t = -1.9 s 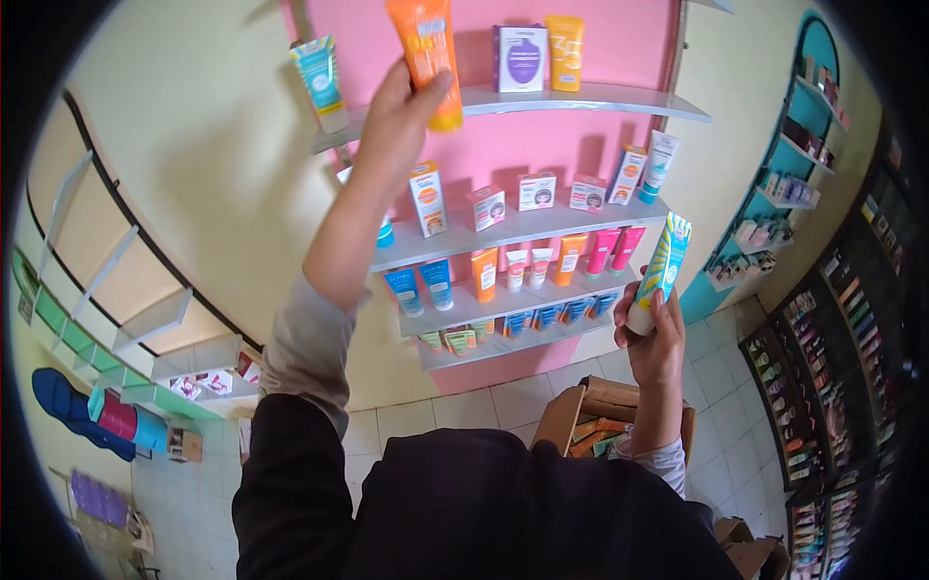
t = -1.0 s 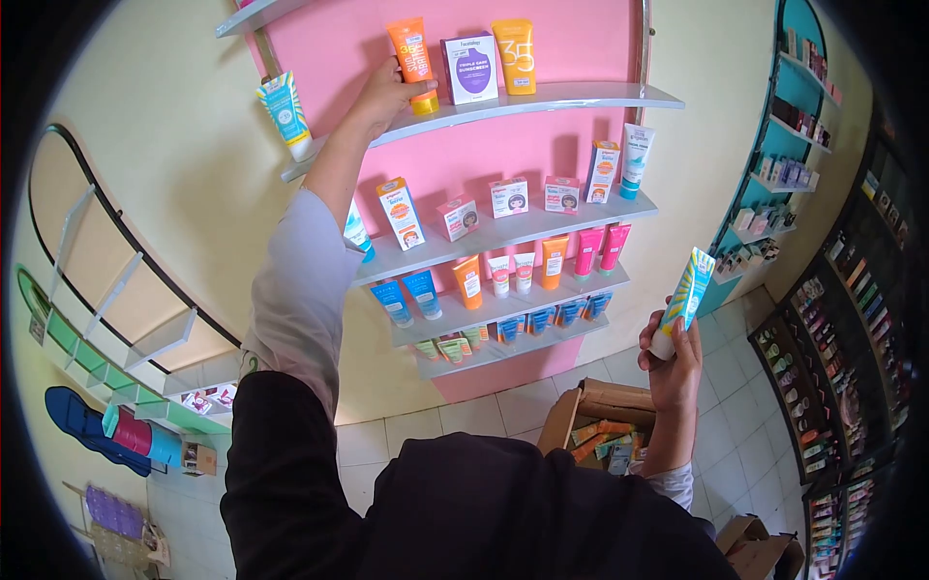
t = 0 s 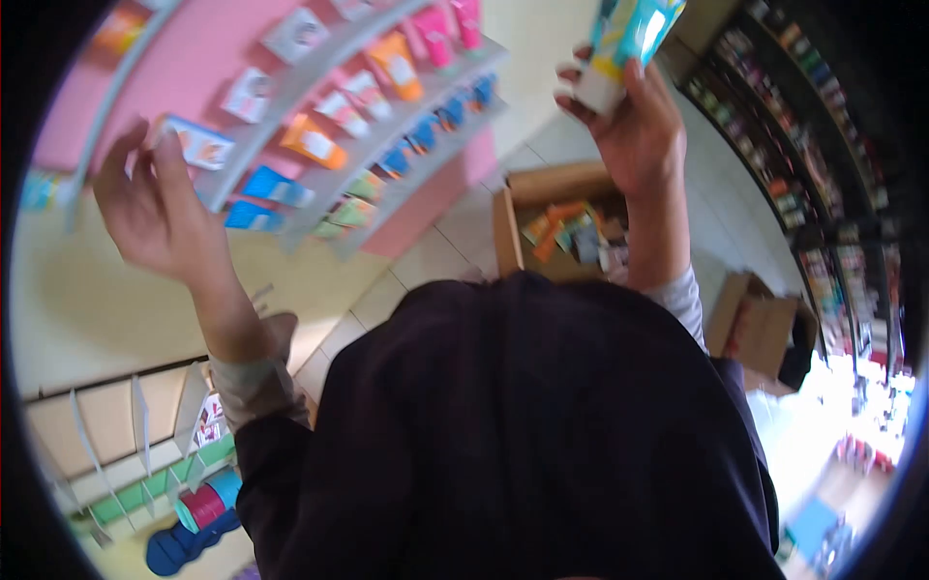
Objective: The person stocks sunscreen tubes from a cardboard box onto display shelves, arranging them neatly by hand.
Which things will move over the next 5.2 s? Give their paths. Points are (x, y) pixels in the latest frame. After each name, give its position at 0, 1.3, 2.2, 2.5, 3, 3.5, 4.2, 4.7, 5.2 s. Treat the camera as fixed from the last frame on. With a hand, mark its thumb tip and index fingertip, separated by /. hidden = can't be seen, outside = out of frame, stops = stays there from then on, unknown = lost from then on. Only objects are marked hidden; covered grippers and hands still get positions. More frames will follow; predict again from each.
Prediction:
teal sunburst tube: (627, 41) (452, 263) (456, 272) (458, 271) (441, 262) (372, 250) (422, 259) (437, 278) (389, 268)
teal sunburst tube: hidden hidden (576, 221) (578, 214) (578, 207) (540, 170) (452, 255) (466, 268) (411, 253)
orange sunburst tube: hidden (537, 225) (537, 225) (537, 225) (537, 225) (537, 225) (537, 225) (537, 222) (585, 187)
left hand: (173, 132)/(141, 132) (473, 261)/(466, 261) (476, 269)/(470, 269) (479, 271)/(473, 269) (464, 259)/(460, 259) (345, 237)/(386, 233) (423, 247)/(436, 252) (440, 270)/(451, 273) (392, 254)/(402, 253)
right hand: (642, 59)/(598, 39) (569, 216)/(564, 205) (549, 255)/(544, 240) (567, 231)/(569, 217) (572, 212)/(577, 206) (544, 169)/(534, 171) (493, 240)/(495, 236) (542, 228)/(538, 219) (581, 195)/(584, 188)

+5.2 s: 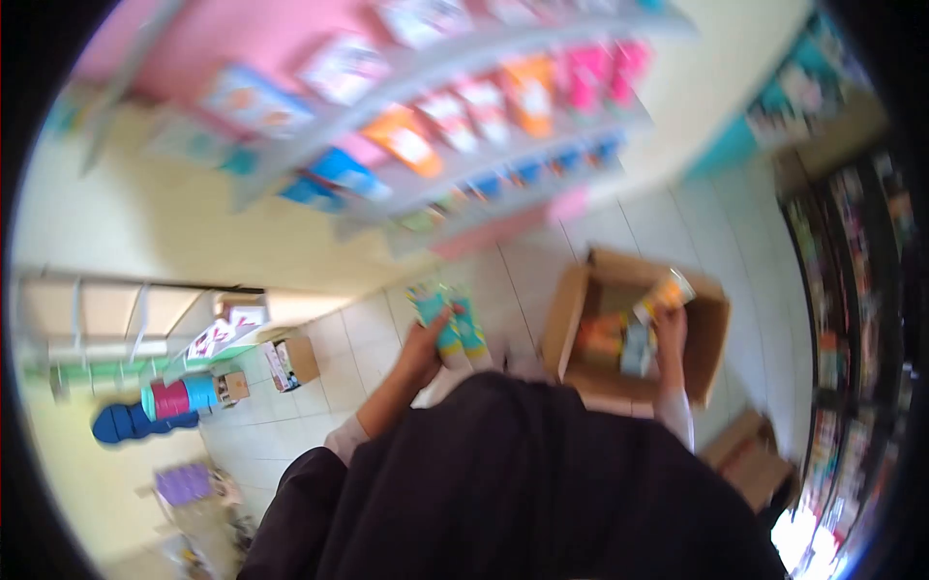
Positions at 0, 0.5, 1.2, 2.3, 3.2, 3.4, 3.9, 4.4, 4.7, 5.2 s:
teal sunburst tube: (437, 322) (201, 364) (111, 355) hidden hidden hidden hidden hidden hidden hidden
teal sunburst tube: (466, 325) (222, 354) (122, 328) (144, 262) (177, 274) (183, 269) (219, 249) (300, 290) (398, 307) (623, 364)
left hand: (445, 310)/(457, 309) (213, 337)/(228, 325) (119, 325)/(126, 306) unknown

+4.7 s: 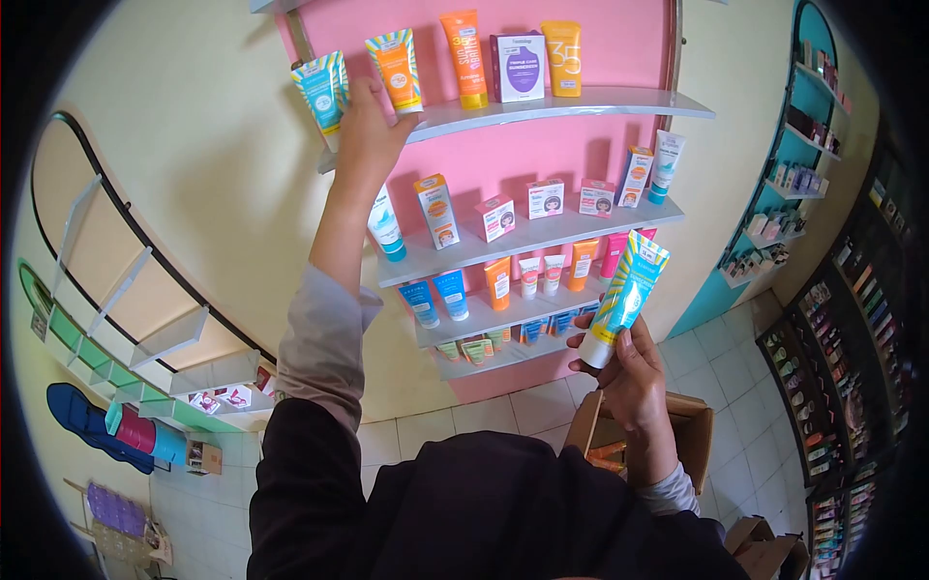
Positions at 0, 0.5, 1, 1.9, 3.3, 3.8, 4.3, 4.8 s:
orange tube with yellow cap: (466, 59) (466, 54) (364, 209) (375, 324) (563, 427) (528, 380) (409, 364) (399, 364)
teal sunburst tube: (626, 299) (670, 309) (637, 194) (460, 64) hidden (460, 65) stops
orange sunburst tube: hidden hidden hidden hidden (641, 448) (732, 335) (692, 260) (581, 126)
left hand: (411, 112)/(378, 90) (485, 78)/(445, 52) (401, 236)/(377, 203) (397, 346)/(386, 328) (573, 443)/(565, 435) (539, 400)/(531, 386) (427, 380)/(422, 369) unknown
right hand: (626, 330)/(604, 299) (672, 341)/(651, 311) (617, 239)/(615, 203) (451, 103)/(481, 72) (646, 450)/(648, 454) (744, 329)/(747, 320) outside unknown

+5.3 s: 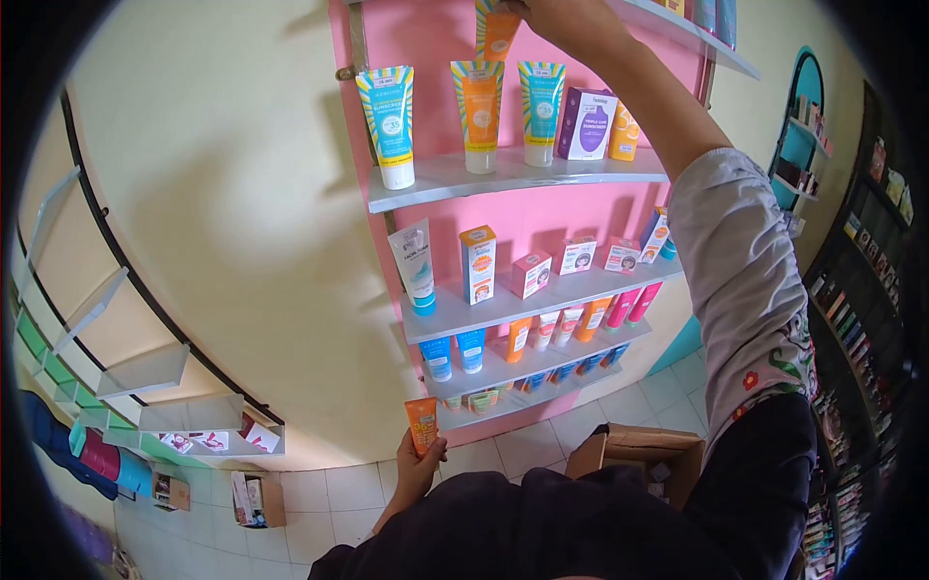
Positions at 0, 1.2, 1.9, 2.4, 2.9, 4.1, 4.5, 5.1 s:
orange tube with yellow cap: (422, 426) (420, 425) (488, 436) (534, 442) (575, 475) (593, 484) (646, 435) (542, 444)
orange sunburst tube: (496, 29) (514, 103) hidden hidden hidden hidden hidden hidden
orange tube with yellow cap: (607, 485) (607, 485) (607, 485) (607, 485) (607, 485) (618, 486) (678, 420) (784, 249)
orange tube with yellow cap: (604, 500) (604, 500) (604, 500) (604, 500) (604, 500) (615, 493) (663, 430) (566, 423)
right hand: (518, 4)/(518, 5) (527, 59)/(519, 58) unknown

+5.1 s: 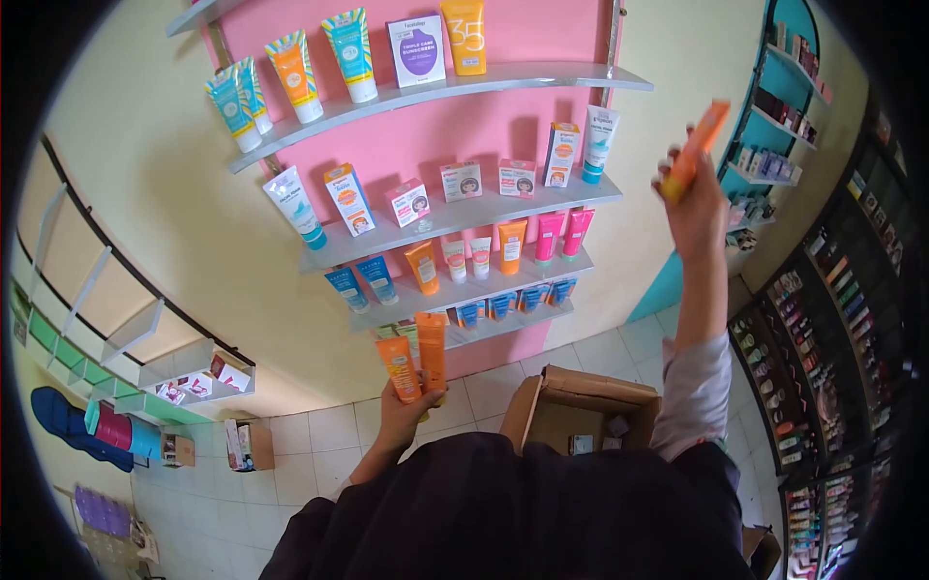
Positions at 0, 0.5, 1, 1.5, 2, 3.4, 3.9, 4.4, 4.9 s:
orange tube with yellow cap: (401, 370) (352, 369) (335, 366) (341, 367) (388, 268) (367, 325) (364, 329) (362, 312) (434, 215)
orange tube with yellow cap: (695, 148) (600, 20) (600, 31) stops
orange tube with yellow cap: (433, 352) (380, 354) (363, 353) (367, 354) (442, 245) (576, 32) (581, 31) (573, 28) (573, 28)
left hand: (440, 392)/(425, 376) (390, 389)/(374, 376) (373, 386)/(358, 375) (378, 387)/(363, 375) (438, 296)/(423, 275) (416, 349)/(396, 332) (412, 353)/(393, 337) (387, 328)/(393, 318) (441, 236)/(457, 203)
right hand: (700, 150)/(685, 130) (595, 27)/(597, 19) (587, 56)/(606, 43) (598, 55)/(615, 38) (433, 292)/(447, 261) (567, 48)/(582, 34) (558, 55)/(586, 50) (560, 59)/(589, 60) (463, 277)/(476, 240)

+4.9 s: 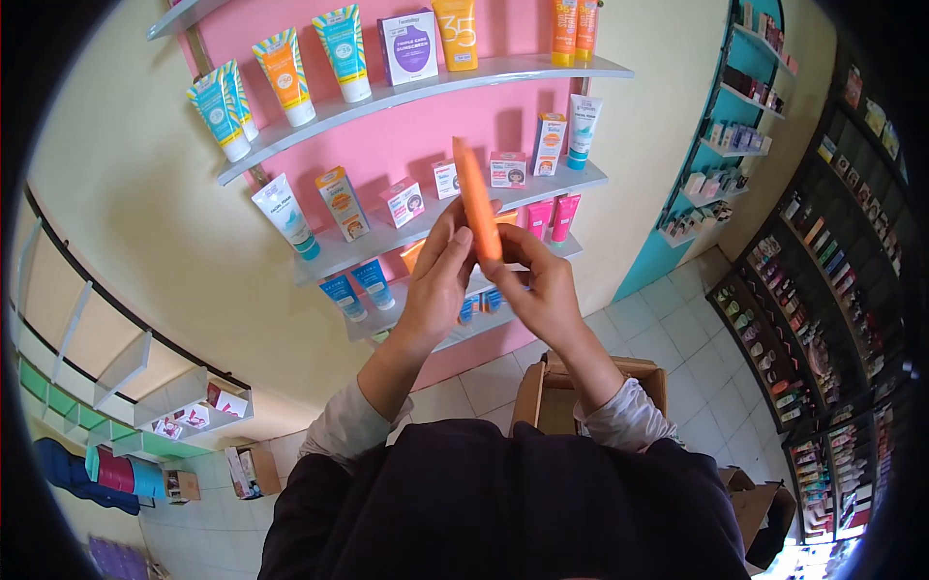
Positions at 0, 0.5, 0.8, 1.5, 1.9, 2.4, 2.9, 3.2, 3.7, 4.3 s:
orange tube with yellow cap: (478, 204) (499, 171) outside (497, 12) (496, 10) (475, 8) stops
yellow SPF 35 tube: (456, 32) (456, 32) (456, 32) (456, 32) (456, 32) (458, 32) (361, 260) (341, 288) (325, 301) (335, 299)
white and purple sunscreen box: (409, 48) (409, 48) (409, 48) (409, 48) (409, 48) (409, 48) (409, 48) (409, 48) (410, 43) (470, 38)
left hand: (463, 229)/(472, 195) (457, 250)/(456, 214) (412, 312)/(409, 284) (377, 339)/(375, 313) (376, 343)/(375, 318) (377, 350)/(375, 327) (385, 316)/(377, 285) (364, 329)/(363, 308) (349, 342)/(347, 324) (357, 340)/(355, 321)
right hand: (486, 268)/(493, 231) (511, 235)/(511, 198) (533, 63)/(557, 50) (496, 54)/(521, 37) (494, 54)/(521, 38) (451, 50)/(484, 29) (370, 300)/(373, 257) (414, 94)/(451, 38) (402, 65)/(444, 20) (477, 51)/(501, 29)

